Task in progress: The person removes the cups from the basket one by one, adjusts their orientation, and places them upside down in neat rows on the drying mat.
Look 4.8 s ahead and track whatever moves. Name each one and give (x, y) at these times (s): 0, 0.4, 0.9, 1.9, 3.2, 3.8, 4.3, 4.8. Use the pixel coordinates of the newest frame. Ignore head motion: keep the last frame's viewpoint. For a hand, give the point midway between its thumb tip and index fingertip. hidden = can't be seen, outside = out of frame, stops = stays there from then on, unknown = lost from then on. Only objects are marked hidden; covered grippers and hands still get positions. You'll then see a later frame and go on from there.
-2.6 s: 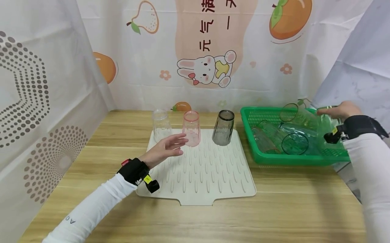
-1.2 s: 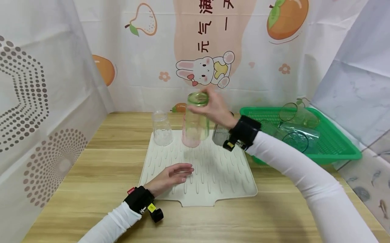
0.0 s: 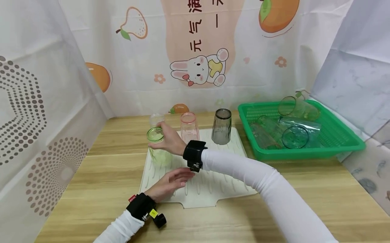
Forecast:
right hand: (154, 137) (152, 139) (154, 129) (238, 72) (296, 92) (299, 101) (306, 102) (315, 100)

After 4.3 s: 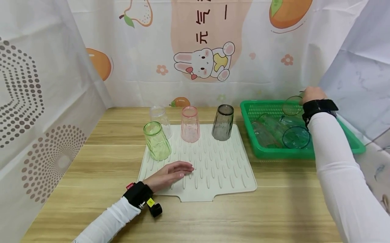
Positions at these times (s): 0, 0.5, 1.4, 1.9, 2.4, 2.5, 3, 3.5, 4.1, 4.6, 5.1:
amber transparent cup: (297, 108) (302, 105) (285, 85) (255, 89) (229, 103) (226, 105) (212, 116) (197, 131) (193, 139) (191, 141) (188, 136)
left hand: (191, 171) (190, 171) (188, 171) (185, 169) (190, 158) (192, 155) (193, 138) (190, 133) (184, 124) (182, 121) (179, 115)
right hand: (312, 102) (321, 100) (306, 78) (273, 80) (249, 90) (246, 92) (234, 103) (218, 120) (213, 130) (211, 137) (214, 136)

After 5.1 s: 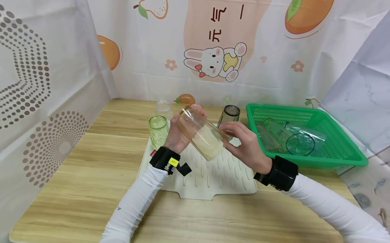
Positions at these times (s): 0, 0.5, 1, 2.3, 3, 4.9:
amber transparent cup: (201, 133) (198, 133) (193, 137) (194, 138) stops
left hand: (193, 111) (198, 113) (200, 122) (202, 124) (197, 116) (193, 119)
right hand: (225, 135) (230, 145) (231, 150) (240, 152) (259, 143) unknown

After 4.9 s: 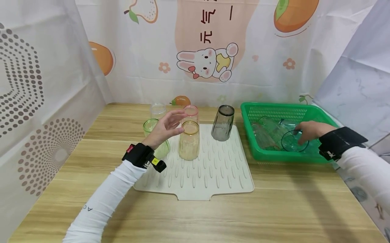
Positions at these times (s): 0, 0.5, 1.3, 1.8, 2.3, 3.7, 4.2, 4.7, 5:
blue transparent cup: hidden hidden (305, 132) (299, 123) (278, 119) (217, 119) stops
left hand: (186, 120) (185, 122) (183, 126) (182, 126) (183, 124) (217, 126) (217, 130) (217, 133) (217, 134)

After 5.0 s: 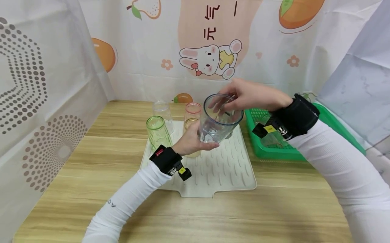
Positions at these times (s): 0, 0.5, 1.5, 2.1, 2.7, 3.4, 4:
blue transparent cup: (219, 118) (209, 110) (197, 114) (212, 129) (217, 134) (223, 147) (226, 145)
left hand: (221, 133) (208, 124) (190, 120) (202, 125) (206, 132) (196, 134) (186, 137)
right hand: (220, 109) (230, 100) (232, 118) (220, 126) (223, 130) (232, 144) (232, 146)

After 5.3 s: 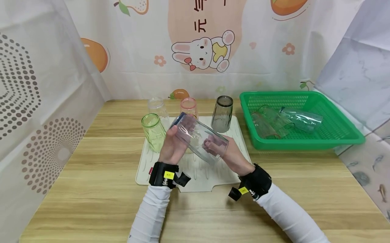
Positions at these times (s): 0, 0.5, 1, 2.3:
blue transparent cup: (200, 138) (196, 121) (215, 127) (225, 134)
left hand: (184, 120) (188, 100) (219, 111) (234, 121)
right hand: (211, 142) (238, 138) (259, 133) (276, 139)

